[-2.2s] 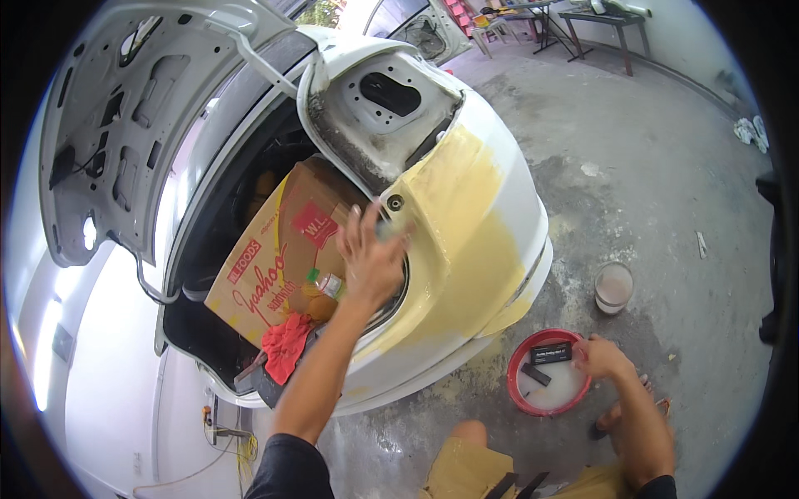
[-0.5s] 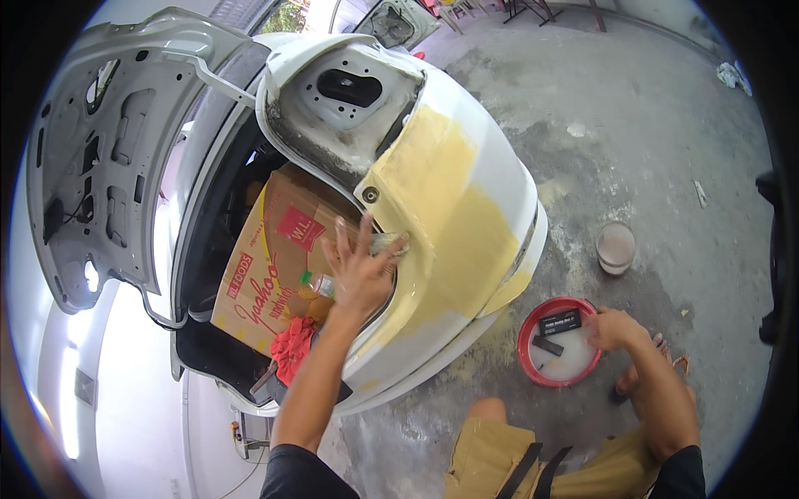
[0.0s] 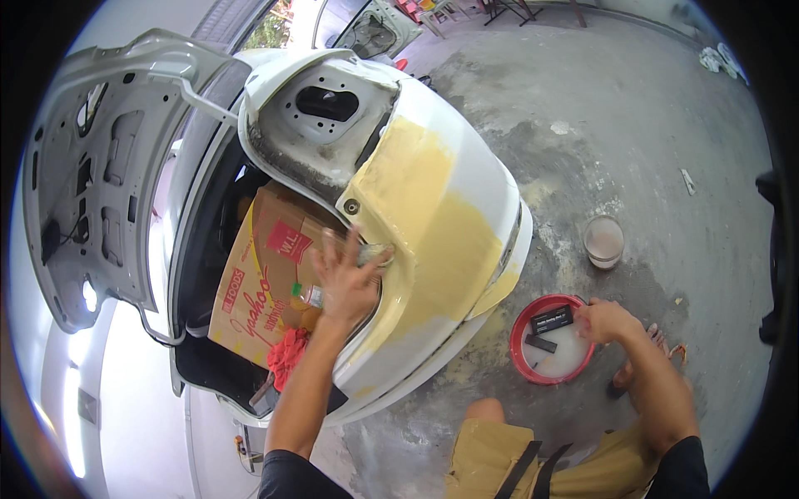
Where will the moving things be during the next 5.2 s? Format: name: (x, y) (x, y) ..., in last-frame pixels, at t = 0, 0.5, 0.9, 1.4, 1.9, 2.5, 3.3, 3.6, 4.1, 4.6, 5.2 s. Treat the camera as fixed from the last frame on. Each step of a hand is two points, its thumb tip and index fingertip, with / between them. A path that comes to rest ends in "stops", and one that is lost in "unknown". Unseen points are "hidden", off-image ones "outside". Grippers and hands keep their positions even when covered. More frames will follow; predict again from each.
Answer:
small sandpaper-wrapped sanding block: (373, 254) (366, 254) (348, 238) (360, 245) (355, 227) (379, 251) (359, 222) (363, 223) (361, 221) (358, 220) (369, 241)
left hand: (368, 256)/(375, 242) (364, 256)/(374, 239) (353, 248)/(366, 229) (355, 258)/(371, 241) (355, 252)/(373, 237) (364, 269)/(389, 256) (357, 255)/(375, 230) (361, 252)/(377, 228) (360, 258)/(377, 235) (358, 254)/(374, 229) (370, 268)/(388, 252)

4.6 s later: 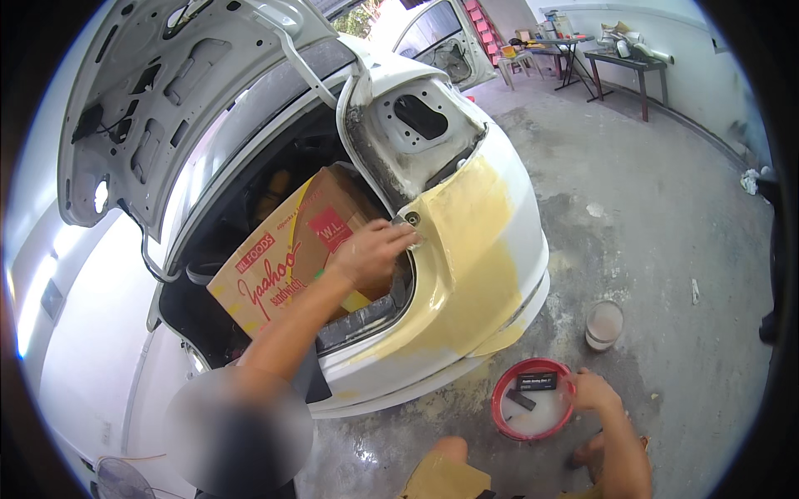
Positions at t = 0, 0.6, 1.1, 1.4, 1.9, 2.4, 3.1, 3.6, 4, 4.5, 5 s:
small sandpaper-wrapped sanding block: (407, 233) (410, 256) (407, 234) (401, 229) (416, 284) (409, 242) (411, 271) (410, 240) (419, 278) (412, 250) (454, 401)
left hand: (395, 264)/(419, 246) (401, 281)/(425, 271) (397, 276)/(422, 260) (397, 268)/(410, 243) (417, 286)/(433, 261) (400, 275)/(424, 257) (398, 275)/(424, 264) (408, 262)/(431, 251) (413, 279)/(438, 269) (404, 275)/(425, 258) (445, 416)/(462, 398)
right hand: (563, 402)/(565, 385) (561, 401)/(563, 384) (561, 402)/(563, 385) (561, 399)/(564, 382) (567, 401)/(568, 386) (567, 398)/(569, 383) (571, 400)/(573, 385) (571, 400)/(573, 384) (573, 400)/(573, 385) (570, 401)/(571, 385) (547, 425)/(553, 423)

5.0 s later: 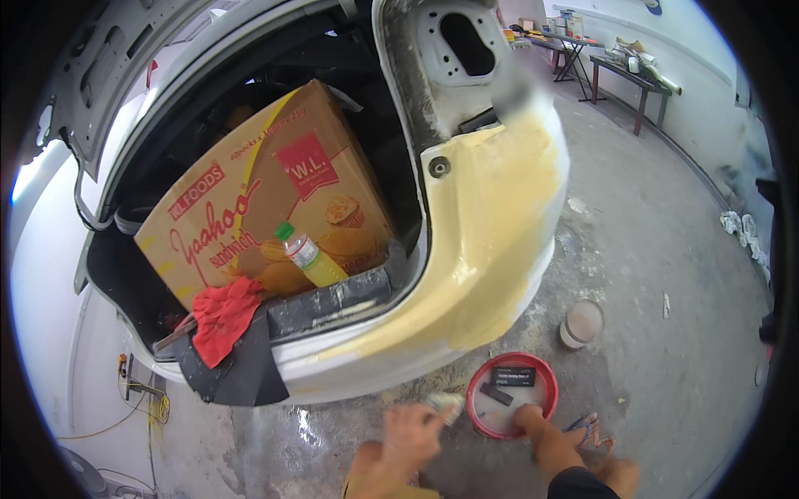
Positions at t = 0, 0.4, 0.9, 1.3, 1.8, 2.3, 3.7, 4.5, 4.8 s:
small sandpaper-wrapped sanding block: (444, 405) (464, 409) (459, 408) (456, 408) (467, 402) (468, 388) (489, 139) (491, 152) (495, 156)
left hand: (431, 423)/(455, 402) (455, 420)/(468, 409) (455, 416)/(465, 408) (451, 417)/(462, 408) (462, 414)/(472, 403) (464, 401)/(466, 388) (452, 380)/(452, 367) (455, 394)/(457, 379) (456, 394)/(458, 378)
right hand: (513, 419)/(517, 417) (513, 392)/(517, 406) (463, 160)/(470, 169) (429, 248)/(461, 191) (465, 224)/(481, 160) (474, 402)/(490, 376) (507, 148)/(494, 148) (517, 164)/(497, 172) (512, 171)/(499, 171)

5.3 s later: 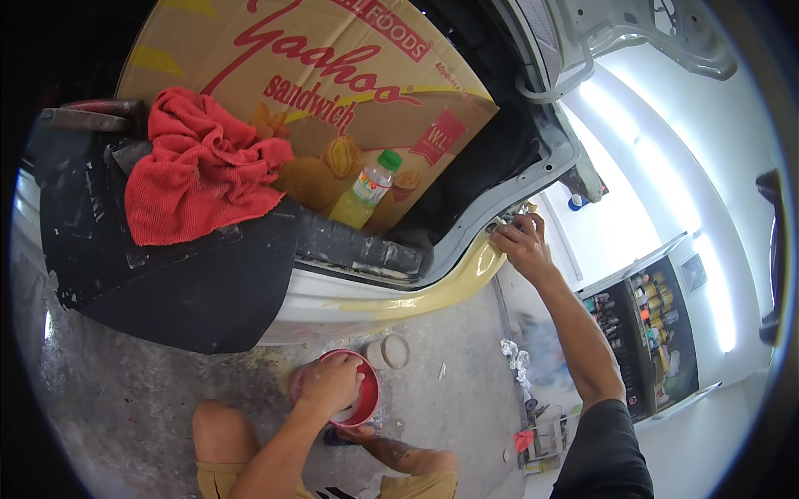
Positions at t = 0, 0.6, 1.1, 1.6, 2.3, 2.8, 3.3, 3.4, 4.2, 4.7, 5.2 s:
small sandpaper-wrapped sanding block: (499, 226) (487, 251) (472, 274) (479, 260) (481, 254) (458, 284) (466, 269) (451, 296) (492, 242) (479, 266) (461, 289)
left hand: (358, 378)/(354, 363) (359, 379)/(354, 365) (357, 382)/(352, 370) (350, 383)/(346, 369) (349, 385)/(345, 371) (340, 389)/(336, 375) (338, 390)/(333, 376) (336, 392)/(331, 378) (344, 388)/(339, 375) (346, 385)/(341, 372) (334, 387)/(331, 370)
right hand: (500, 246)/(493, 237) (491, 259)/(483, 254) (480, 275)/(471, 271) (482, 266)/(475, 258) (480, 266)/(472, 257) (461, 284)/(451, 278) (468, 287)/(471, 254) (450, 309)/(445, 285) (496, 257)/(488, 246) (486, 271)/(478, 260) (458, 286)/(466, 277)

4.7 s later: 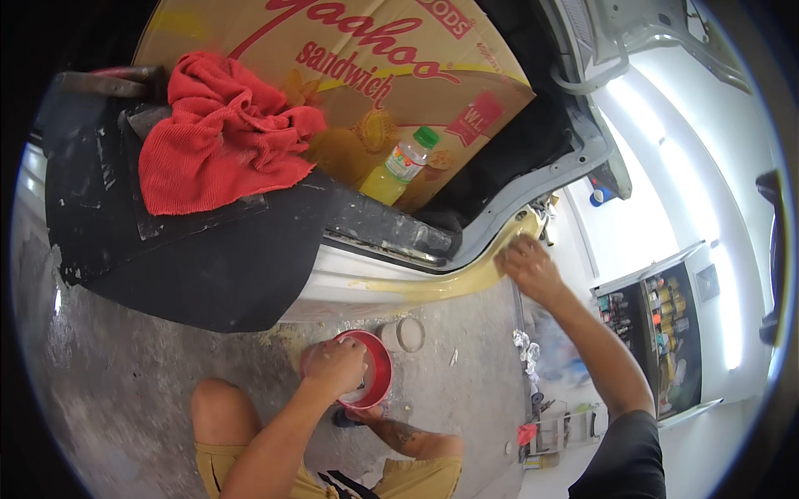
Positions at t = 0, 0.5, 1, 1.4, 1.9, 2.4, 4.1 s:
small sandpaper-wrapped sanding block: (506, 253) (486, 276) (465, 264) (460, 262) (489, 243) (505, 221) (403, 365)
left hand: (362, 367)/(357, 353) (349, 368)/(347, 350) (321, 376)/(319, 360) (301, 381)/(295, 367) (312, 383)/(307, 369) (318, 383)/(314, 368) (415, 363)/(403, 347)
right hand: (512, 259)/(505, 248) (483, 273)/(491, 263) (464, 267)/(462, 261) (456, 263)/(437, 273) (491, 242)/(471, 240) (497, 236)/(474, 239) (397, 367)/(404, 358)

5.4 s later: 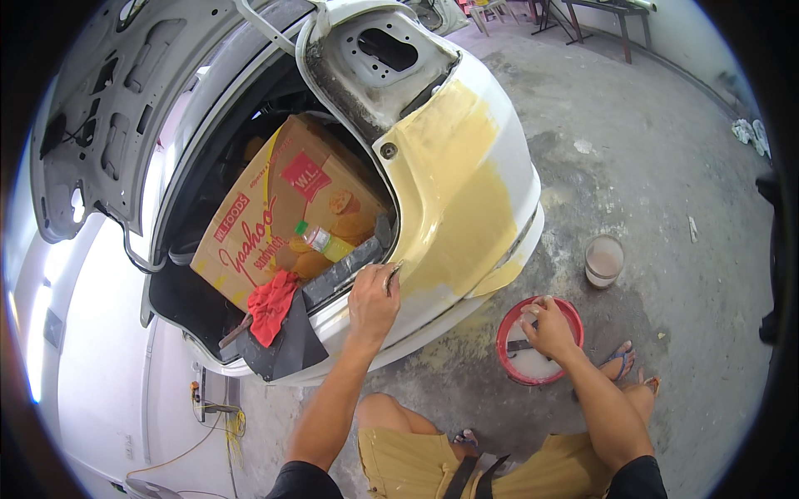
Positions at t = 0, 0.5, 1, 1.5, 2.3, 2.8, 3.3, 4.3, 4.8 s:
small sandpaper-wrapped sanding block: (392, 277) (409, 216) (407, 236) (411, 224) (393, 278) (395, 263) (404, 209) (398, 255) (408, 198)
left hand: (396, 276)/(393, 268) (418, 212)/(408, 213) (408, 242)/(400, 241) (416, 222)/(407, 223) (392, 281)/(391, 275) (406, 258)/(399, 257) (416, 211)/(408, 217) (404, 253)/(400, 249) (414, 197)/(407, 199)
right hand: (523, 322)/(525, 310) (529, 324)/(531, 310) (527, 320)/(530, 306) (530, 325)/(533, 307) (531, 321)/(534, 303) (528, 331)/(530, 313) (534, 319)/(536, 299) (537, 313)/(540, 290) (543, 314)/(546, 289)

